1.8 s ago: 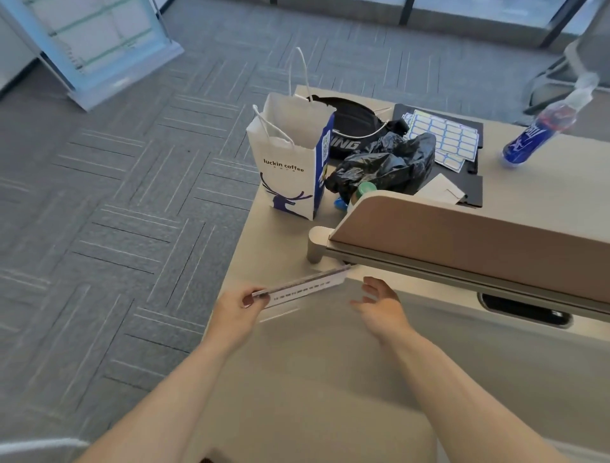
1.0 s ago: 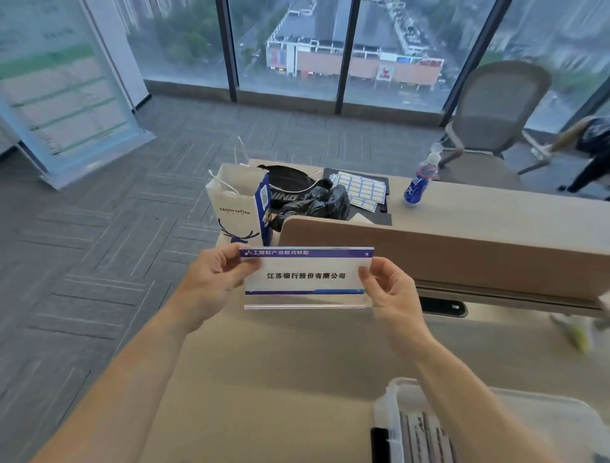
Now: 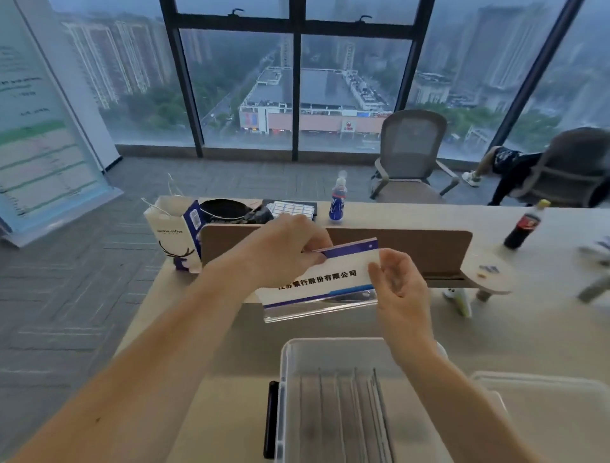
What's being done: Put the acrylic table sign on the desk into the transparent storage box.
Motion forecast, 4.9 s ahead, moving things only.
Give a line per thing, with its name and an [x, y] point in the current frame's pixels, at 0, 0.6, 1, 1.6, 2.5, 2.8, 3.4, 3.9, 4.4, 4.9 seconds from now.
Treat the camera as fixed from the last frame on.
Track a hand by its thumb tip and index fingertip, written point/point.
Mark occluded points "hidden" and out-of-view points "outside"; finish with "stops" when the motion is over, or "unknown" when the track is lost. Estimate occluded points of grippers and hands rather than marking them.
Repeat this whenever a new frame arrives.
acrylic table sign with white and purple card: [319, 280] [460, 335] [466, 381] [425, 411] [407, 421] [407, 422] [406, 423] [407, 421] [413, 410] [413, 410]
left hand: [326, 255]/[335, 254] [447, 304]/[448, 304] [443, 351]/[447, 352] [415, 395]/[417, 390] [409, 406]/[396, 396] [407, 406]/[395, 396] [408, 408]/[403, 405] [408, 408]/[409, 415] [422, 319]/[421, 323] outside/[580, 190]
right hand: [371, 262]/[372, 254] [489, 340]/[472, 327] [487, 377]/[469, 362] [431, 405]/[420, 403] [409, 422]/[398, 421] [410, 422]/[398, 421] [409, 424]/[401, 419] [409, 424]/[401, 418] [462, 328]/[450, 323] outside

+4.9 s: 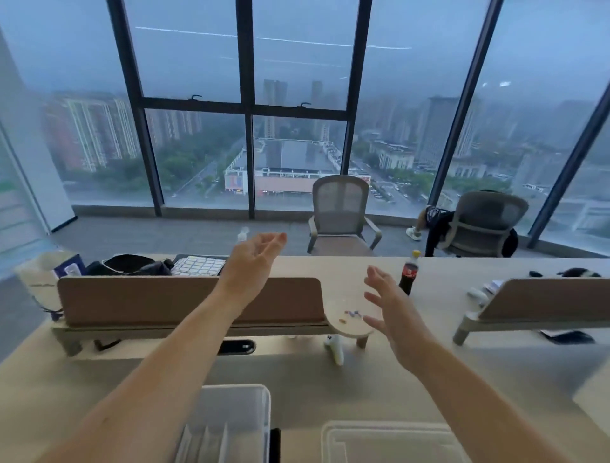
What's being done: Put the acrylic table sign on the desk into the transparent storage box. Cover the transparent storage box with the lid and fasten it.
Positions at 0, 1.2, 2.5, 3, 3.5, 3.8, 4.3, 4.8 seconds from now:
transparent plastic box lid: [396, 447] [396, 447] [420, 293] [353, 255] [215, 277] [209, 283] [173, 310] [150, 337]
left hand: [284, 232]/[284, 238] [350, 435]/[342, 445] [343, 272]/[334, 258] [232, 249]/[226, 239] [56, 294]/[59, 291] [50, 296]/[58, 298] outside/[19, 304] [11, 332]/[14, 317]
right hand: [368, 269]/[366, 268] [494, 448]/[487, 449] [524, 284]/[521, 266] [483, 253]/[478, 234] [361, 285]/[348, 268] [358, 292]/[339, 278] [303, 287]/[291, 291] [246, 315]/[260, 309]

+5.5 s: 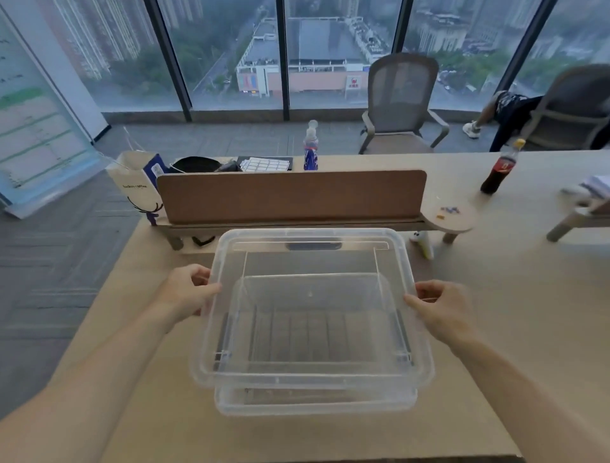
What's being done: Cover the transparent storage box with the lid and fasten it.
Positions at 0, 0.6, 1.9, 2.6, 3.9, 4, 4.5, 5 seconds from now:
transparent plastic box lid: [312, 303] [316, 338] [310, 343] [313, 340] stops
left hand: [220, 286]/[217, 281] [231, 328]/[224, 327] [237, 329]/[233, 338] [226, 317]/[230, 330] [225, 334]/[233, 338] [228, 328]/[235, 336] [310, 335]/[310, 299] [311, 335]/[307, 299]
right hand: [402, 298]/[406, 297] [397, 335]/[396, 330] [389, 331]/[405, 330] [394, 330]/[392, 328] [388, 330]/[389, 331] [382, 329]/[387, 326] [319, 337]/[321, 302] [316, 336]/[318, 302]

